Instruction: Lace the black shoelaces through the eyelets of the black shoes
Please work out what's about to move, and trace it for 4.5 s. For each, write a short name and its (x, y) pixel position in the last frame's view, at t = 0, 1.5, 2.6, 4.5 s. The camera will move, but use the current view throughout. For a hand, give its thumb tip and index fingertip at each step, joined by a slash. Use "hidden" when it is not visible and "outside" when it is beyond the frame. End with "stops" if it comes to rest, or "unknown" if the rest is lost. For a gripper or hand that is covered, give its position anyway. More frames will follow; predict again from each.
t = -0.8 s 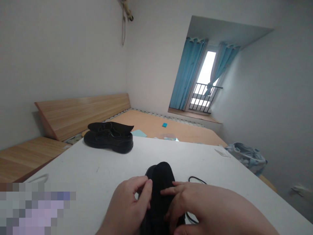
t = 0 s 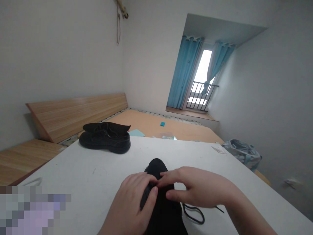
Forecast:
black leather shoe: (149, 208) (157, 211) (158, 216) hidden
black shoelace: (195, 212) (160, 179) (157, 181) hidden
left hand: (154, 189)/(158, 188) (160, 212)/(168, 191) (153, 185)/(155, 195) (157, 204)/(172, 194)
right hand: (168, 196)/(156, 188) (159, 181)/(168, 199) (163, 188)/(166, 196) unknown

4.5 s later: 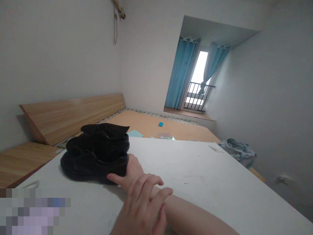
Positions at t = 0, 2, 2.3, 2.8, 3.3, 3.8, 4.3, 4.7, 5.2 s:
black leather shoe: (107, 138) (154, 208) (157, 210) (153, 210) (151, 206) (151, 206) (161, 202) (162, 202) (166, 204)
black insole: (105, 129) (168, 198) (169, 200) (162, 198) (165, 196) (165, 196) (173, 193) (169, 193) (190, 194)
black shoelace: hidden (160, 185) (161, 186) (157, 188) (191, 166) (187, 172) (182, 179) stops
left hand: (158, 202)/(172, 192) (144, 186)/(152, 178) (150, 194)/(151, 192) (148, 194)/(151, 186) (151, 195)/(157, 190) (151, 196)/(157, 192) (152, 217)/(162, 193) (157, 191)/(156, 194) (149, 197)/(163, 204)

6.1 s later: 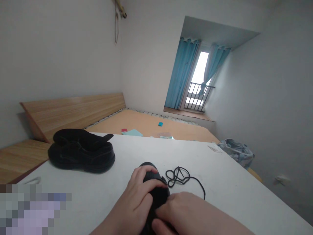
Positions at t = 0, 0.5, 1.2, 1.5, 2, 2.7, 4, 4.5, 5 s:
black leather shoe: (156, 195) (153, 187) (151, 187) (151, 186) (152, 186) (153, 187) (152, 186) (157, 196) (159, 197)
left hand: (144, 193)/(164, 189) (145, 186)/(164, 187) (145, 190)/(164, 186) (145, 191)/(164, 184) (145, 191)/(164, 181) (144, 194)/(163, 180) (144, 197)/(163, 179) (144, 197)/(164, 178) (147, 199)/(166, 183)

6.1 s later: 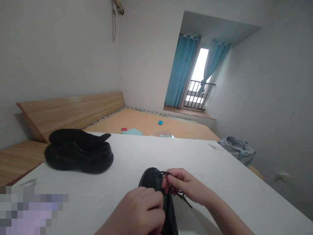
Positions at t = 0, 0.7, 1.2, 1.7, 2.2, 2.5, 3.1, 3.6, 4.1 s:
black leather shoe: (157, 196) (156, 203) (156, 203) (156, 203) (160, 202) stops
black shoelace: (172, 183) (169, 177) (159, 149) (163, 158) (162, 158) (161, 158) (162, 162) stops
left hand: (159, 225)/(153, 232) (143, 165)/(144, 179) (118, 160)/(119, 158) (134, 164)/(137, 164) (158, 201)/(168, 201) (168, 200)/(163, 210) (160, 193)/(166, 199) (163, 198)/(167, 199) (162, 183)/(163, 189)
right hand: (165, 176)/(163, 188) (171, 167)/(167, 178) (207, 142)/(209, 148) (191, 152)/(189, 150) (180, 177)/(175, 174) (174, 183)/(173, 186) (176, 201)/(173, 200) (169, 199)/(172, 197) (165, 188)/(166, 197)

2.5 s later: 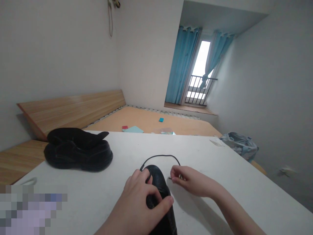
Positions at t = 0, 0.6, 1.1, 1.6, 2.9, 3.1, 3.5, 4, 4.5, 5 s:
black leather shoe: (158, 200) (160, 202) (159, 200) (158, 201) (151, 202) stops
black shoelace: (160, 155) (160, 159) (159, 159) (157, 160) (134, 175) (114, 159) (115, 169) stops
left hand: (166, 198)/(161, 208) (158, 191)/(165, 197) (161, 196)/(166, 196) (160, 181)/(161, 187) (128, 170)/(127, 177) (134, 173)/(141, 176) (131, 182)/(132, 196) (131, 189)/(131, 208) (132, 192)/(135, 204) (131, 194)/(135, 207)
right hand: (174, 180)/(173, 183) (175, 199)/(172, 197) (167, 197)/(171, 195) (163, 187)/(164, 195) (145, 172)/(155, 183) (139, 176)/(147, 187) (141, 194)/(148, 193) (142, 196)/(145, 193) (144, 194)/(147, 194) (145, 194)/(148, 194)

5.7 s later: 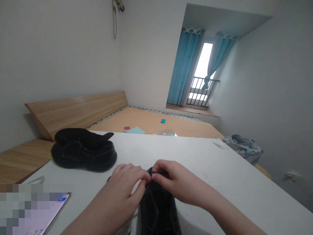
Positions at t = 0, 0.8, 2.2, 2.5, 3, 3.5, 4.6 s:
black leather shoe: (158, 205) (158, 205) (158, 205) (158, 205) (158, 205) (154, 211) hidden
black shoelace: (151, 174) (137, 175) (171, 181) (170, 186) (170, 192) (167, 180) hidden
left hand: (145, 182)/(149, 188) (148, 171)/(149, 176) (146, 167)/(153, 164) (145, 165)/(152, 164) (146, 162)/(155, 165) (151, 175)/(154, 168) unknown
right hand: (154, 180)/(153, 183) (151, 166)/(155, 177) (159, 162)/(159, 171) (155, 167)/(156, 176) (150, 172)/(157, 181) (158, 153)/(160, 165) (246, 153)/(249, 193)

